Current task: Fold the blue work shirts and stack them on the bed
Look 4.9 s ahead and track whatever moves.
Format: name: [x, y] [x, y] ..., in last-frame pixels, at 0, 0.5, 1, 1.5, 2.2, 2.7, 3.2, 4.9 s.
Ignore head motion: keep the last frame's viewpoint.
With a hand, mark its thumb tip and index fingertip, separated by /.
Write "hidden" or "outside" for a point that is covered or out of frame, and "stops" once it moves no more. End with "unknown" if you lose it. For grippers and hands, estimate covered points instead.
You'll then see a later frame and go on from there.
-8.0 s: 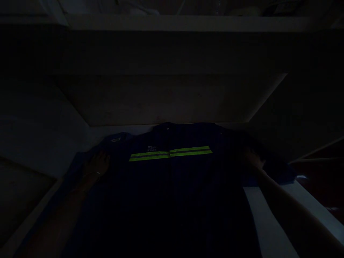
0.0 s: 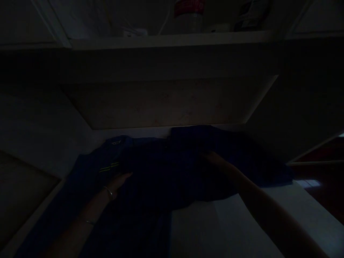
dark blue work shirt with wide reflective stripes: [172, 177] [216, 145] [219, 157] [250, 160] stops
lighter blue work shirt with thin yellow stripes: [86, 197] [86, 197] [86, 197] [86, 197] [89, 219] [92, 208] [164, 208] [165, 185]
left hand: [134, 171]/[132, 173] [171, 131]/[165, 126] unknown

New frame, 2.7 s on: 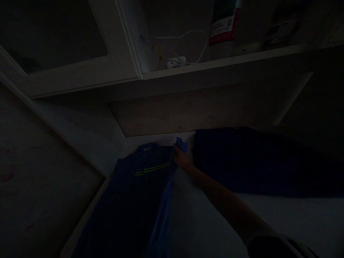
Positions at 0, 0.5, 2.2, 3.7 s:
lighter blue work shirt with thin yellow stripes: [134, 204] [200, 211] [194, 190] [198, 203]
right hand: [173, 151]/[173, 144] [234, 139]/[241, 129] unknown

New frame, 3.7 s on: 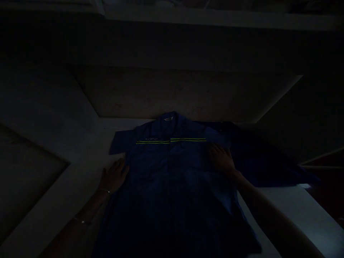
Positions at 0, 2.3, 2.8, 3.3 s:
lighter blue work shirt with thin yellow stripes: [172, 190] [167, 185] [174, 184] [179, 177]
left hand: [126, 168]/[126, 160] [119, 138]/[117, 138] [153, 146]/[153, 140] [155, 151]/[155, 141]
right hand: [210, 150]/[209, 143] [225, 190]/[221, 191] [239, 166]/[237, 167] [226, 135]/[227, 136]

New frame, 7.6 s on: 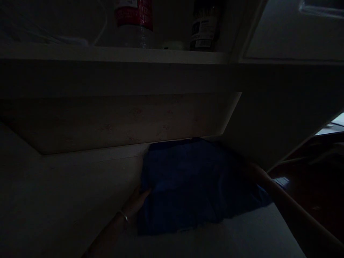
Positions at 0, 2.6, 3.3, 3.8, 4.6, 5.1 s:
lighter blue work shirt with thin yellow stripes: [196, 186] [197, 185] [197, 185] [189, 185] [196, 255] outside
left hand: [151, 183]/[148, 178] outside [104, 231]/[113, 222] [144, 175]/[147, 177] [145, 224]/[143, 211] [101, 204]/[108, 199]
right hand: [237, 161]/[239, 157] outside/[161, 247] [229, 171]/[229, 169] [219, 163]/[221, 166] [252, 212]/[253, 217] [189, 191]/[190, 185]

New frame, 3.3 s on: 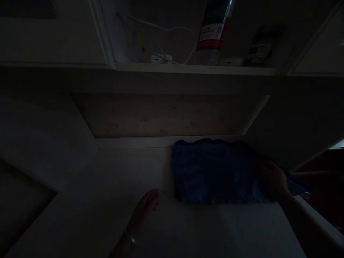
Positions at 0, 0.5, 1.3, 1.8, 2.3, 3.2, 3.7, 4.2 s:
lighter blue work shirt with thin yellow stripes: [223, 173] [217, 173] [228, 223] [196, 227] [122, 232] [116, 226] [124, 194] [124, 194]
left hand: [157, 194]/[157, 192] [176, 161]/[178, 164] [186, 195]/[179, 188] [151, 176]/[151, 175] [74, 199]/[74, 191] [109, 176]/[109, 170] unknown
right hand: [256, 164]/[255, 164] [244, 158]/[245, 162] [278, 201]/[276, 206] [221, 176]/[219, 173] [175, 177]/[177, 172] [162, 186]/[163, 186] [204, 170]/[203, 171] [206, 167]/[205, 164]

